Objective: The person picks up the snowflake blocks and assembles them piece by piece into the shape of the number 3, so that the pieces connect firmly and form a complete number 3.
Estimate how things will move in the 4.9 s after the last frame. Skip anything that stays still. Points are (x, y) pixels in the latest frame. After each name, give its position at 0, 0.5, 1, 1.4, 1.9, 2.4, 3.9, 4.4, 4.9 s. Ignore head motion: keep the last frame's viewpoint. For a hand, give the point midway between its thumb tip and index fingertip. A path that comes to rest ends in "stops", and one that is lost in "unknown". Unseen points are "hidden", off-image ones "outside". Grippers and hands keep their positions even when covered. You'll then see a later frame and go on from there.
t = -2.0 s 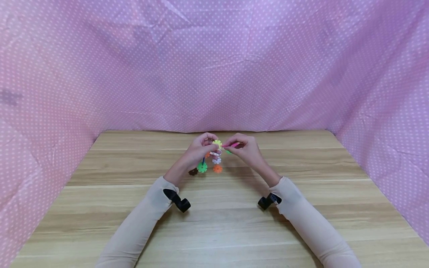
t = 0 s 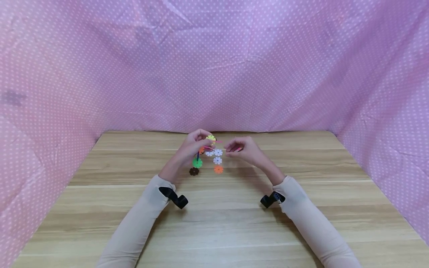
orange snowflake block: (219, 169) (219, 169) (218, 169) (223, 168) (229, 153) (229, 146) stops
right hand: (225, 152) (219, 169) (216, 172) (221, 168) (227, 153) (229, 146) stops

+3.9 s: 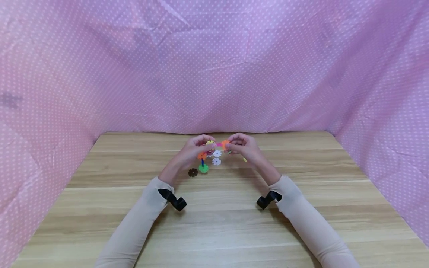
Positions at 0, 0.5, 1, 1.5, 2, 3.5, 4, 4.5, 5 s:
multicolored snowflake block chain: (202, 156) (201, 155) (201, 155) (201, 154) (201, 154) (209, 171) (209, 170) (210, 168) (211, 166)
orange snowflake block: (225, 144) (224, 147) (225, 147) (224, 147) (225, 145) (224, 149) (222, 147) (219, 144) (217, 142)
left hand: (213, 143) (213, 143) (214, 142) (214, 141) (215, 140) (219, 151) (216, 150) (214, 146) (212, 144)
right hand: (225, 144) (224, 144) (225, 145) (225, 145) (225, 144) (224, 146) (226, 148) (238, 149) (251, 157)

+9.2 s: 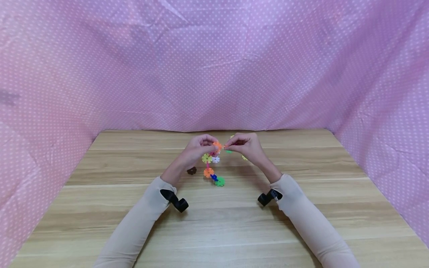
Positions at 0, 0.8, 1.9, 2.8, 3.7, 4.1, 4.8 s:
pink snowflake block: (212, 154) (213, 155) (209, 152) stops
orange snowflake block: (217, 147) (218, 148) (213, 145) (210, 145) (208, 140) (209, 142) (212, 145)
orange snowflake block: (224, 147) (225, 147) (219, 145) (217, 144) (214, 139) (215, 141) (216, 143)
yellow snowflake block: (244, 158) (244, 158) (244, 158) (245, 156) (229, 143) (226, 141) (224, 142)
left hand: (216, 147) (216, 147) (212, 144) (209, 145) (207, 140) (209, 141) (211, 142)
right hand: (224, 147) (223, 148) (237, 150) (245, 158) (229, 143) (226, 139) (224, 141)

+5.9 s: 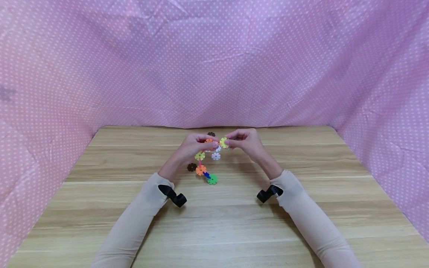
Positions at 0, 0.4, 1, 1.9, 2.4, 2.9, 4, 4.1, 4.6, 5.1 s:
multicolored snowflake block chain: (201, 170) (203, 169) (216, 176) stops
orange snowflake block: (210, 141) (210, 141) (212, 149) (208, 153) stops
yellow snowflake block: (224, 143) (225, 142) (225, 141) (219, 143) (216, 142) stops
yellow snowflake block: (255, 149) (255, 149) (255, 149) (255, 149) (255, 149) (255, 149) (252, 154) (251, 154) (236, 147) (227, 141)
right hand: (224, 140) (224, 139) (224, 138) (226, 139) (244, 141) (253, 150) (252, 154) (251, 155) (234, 146) (228, 141)

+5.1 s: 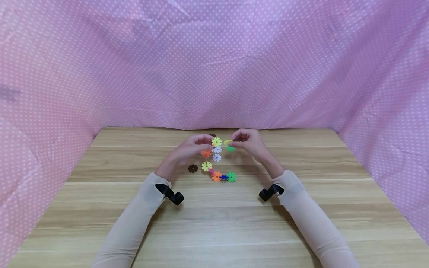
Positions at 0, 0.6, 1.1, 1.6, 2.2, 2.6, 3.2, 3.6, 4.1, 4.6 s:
yellow snowflake block: (229, 143) (226, 143) (225, 146) (225, 148) (225, 149) (224, 149) (223, 148) stops
right hand: (229, 142) (227, 144) (224, 146) (223, 149) (222, 149) (222, 149) (221, 149) (228, 146) (230, 148) (228, 150)

